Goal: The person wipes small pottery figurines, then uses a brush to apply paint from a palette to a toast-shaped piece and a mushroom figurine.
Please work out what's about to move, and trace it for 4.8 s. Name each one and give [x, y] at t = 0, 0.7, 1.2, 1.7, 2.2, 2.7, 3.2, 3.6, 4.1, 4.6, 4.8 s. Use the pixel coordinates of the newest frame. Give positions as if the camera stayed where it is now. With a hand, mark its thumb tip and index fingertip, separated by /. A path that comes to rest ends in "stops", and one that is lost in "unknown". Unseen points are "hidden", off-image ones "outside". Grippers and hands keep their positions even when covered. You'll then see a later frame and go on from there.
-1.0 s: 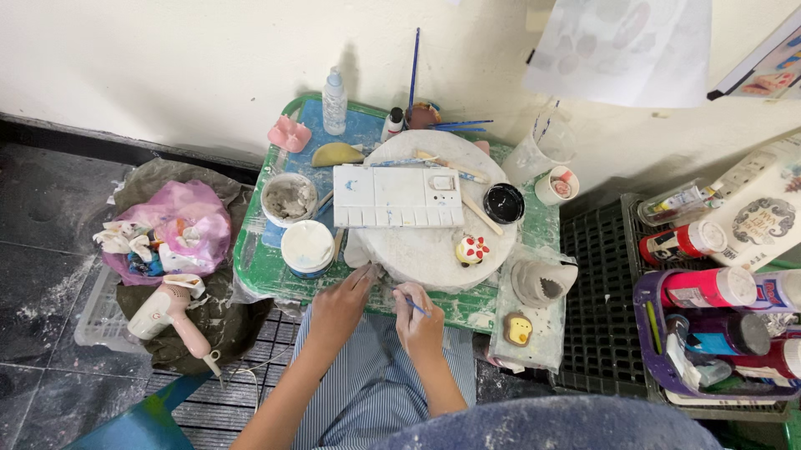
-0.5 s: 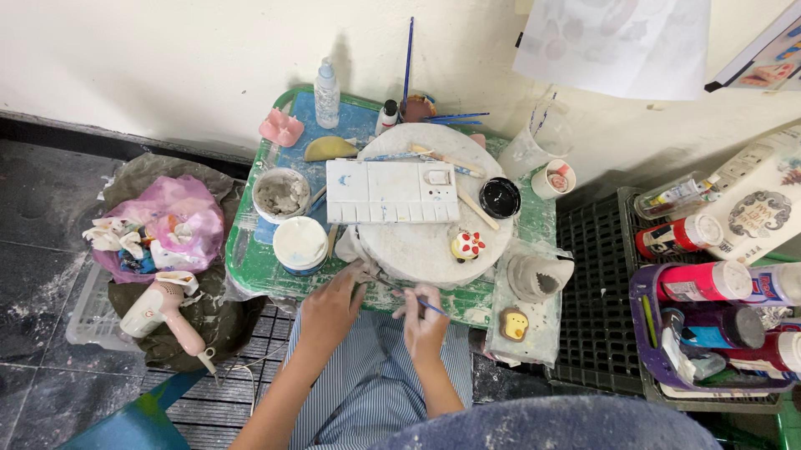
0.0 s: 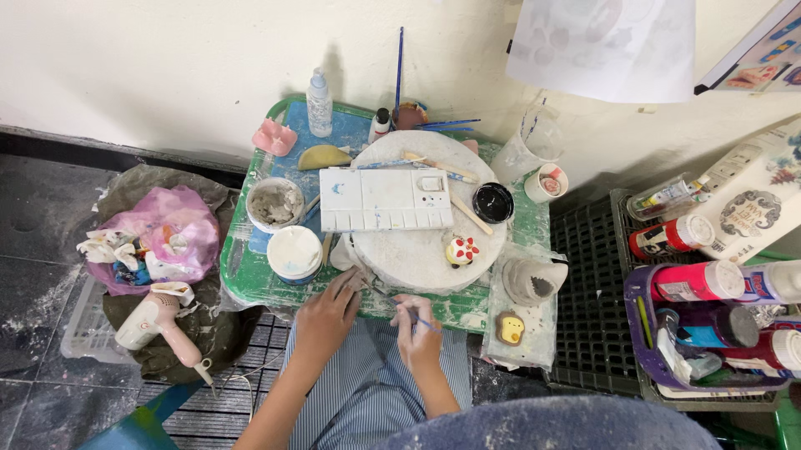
thin blue paintbrush: [411, 314] [437, 319] [457, 330] [471, 338] [483, 352] [420, 327] [399, 320] [398, 320] [403, 323] [486, 327] [554, 256]
jar of white paste: [295, 257] [295, 257] [292, 262] [321, 298] [367, 301] [369, 304] [346, 297] [342, 296] [348, 296] [306, 277] [303, 272]
round white jar lid: [294, 250] [294, 250] [291, 255] [326, 298] [378, 307] [380, 308] [374, 308] [371, 304] [376, 304] [440, 296] [511, 228]
left hand: [356, 297]/[354, 279] [349, 308]/[349, 292] [324, 273]/[263, 239] [350, 307]/[297, 272] [384, 327]/[367, 274] [382, 329]/[363, 287] [365, 317]/[356, 296] [355, 310]/[354, 296] [374, 315]/[356, 295] [339, 288]/[280, 253] [334, 282]/[274, 249]
right hand: [402, 306]/[406, 306] [426, 314]/[425, 306] [437, 326]/[438, 324] [457, 331]/[456, 328] [486, 348]/[486, 349] [395, 347]/[417, 340] [374, 325]/[395, 326] [372, 326]/[391, 322] [384, 321]/[398, 320] [470, 307]/[474, 310] [538, 240]/[543, 245]

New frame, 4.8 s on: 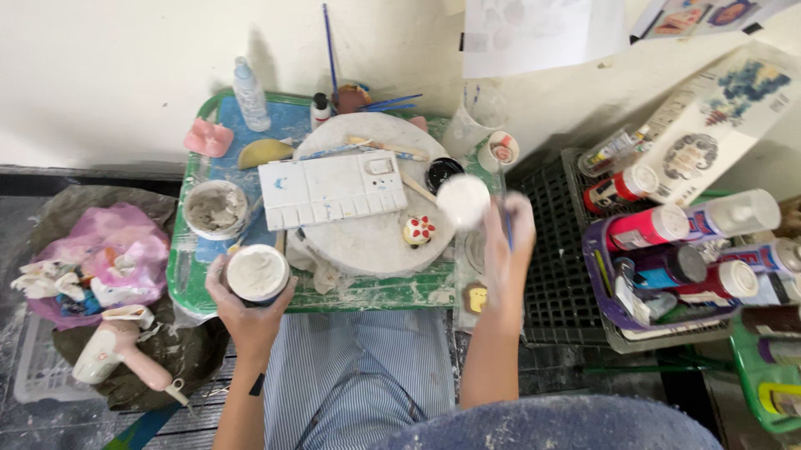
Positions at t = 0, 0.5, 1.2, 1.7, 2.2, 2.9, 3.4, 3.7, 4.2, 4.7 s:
thin blue paintbrush: [507, 222] [486, 184] [527, 201] [350, 279] [329, 286] [505, 284] [496, 233] [422, 87] [371, 87] [391, 96]
jar of white paste: [258, 275] [262, 278] [258, 279] [282, 284] [285, 286] [262, 282] [267, 271] stops
round white jar lid: [463, 201] [449, 179] stops
left hand: [293, 280]/[222, 256] [296, 284]/[226, 259] [294, 286]/[225, 260] [302, 301]/[252, 261] [303, 303]/[259, 263] [297, 292]/[223, 261] [281, 287]/[218, 261] [298, 276]/[219, 239] [301, 277]/[225, 241] [301, 276]/[226, 238]
right hand: [491, 210]/[496, 214] [470, 178]/[485, 173] [507, 186]/[494, 175] [344, 277]/[347, 272] [331, 287]/[333, 280] [508, 291]/[504, 279] [492, 231]/[493, 232] [422, 84]/[423, 86] [369, 91]/[371, 81] [461, 205]/[460, 149]

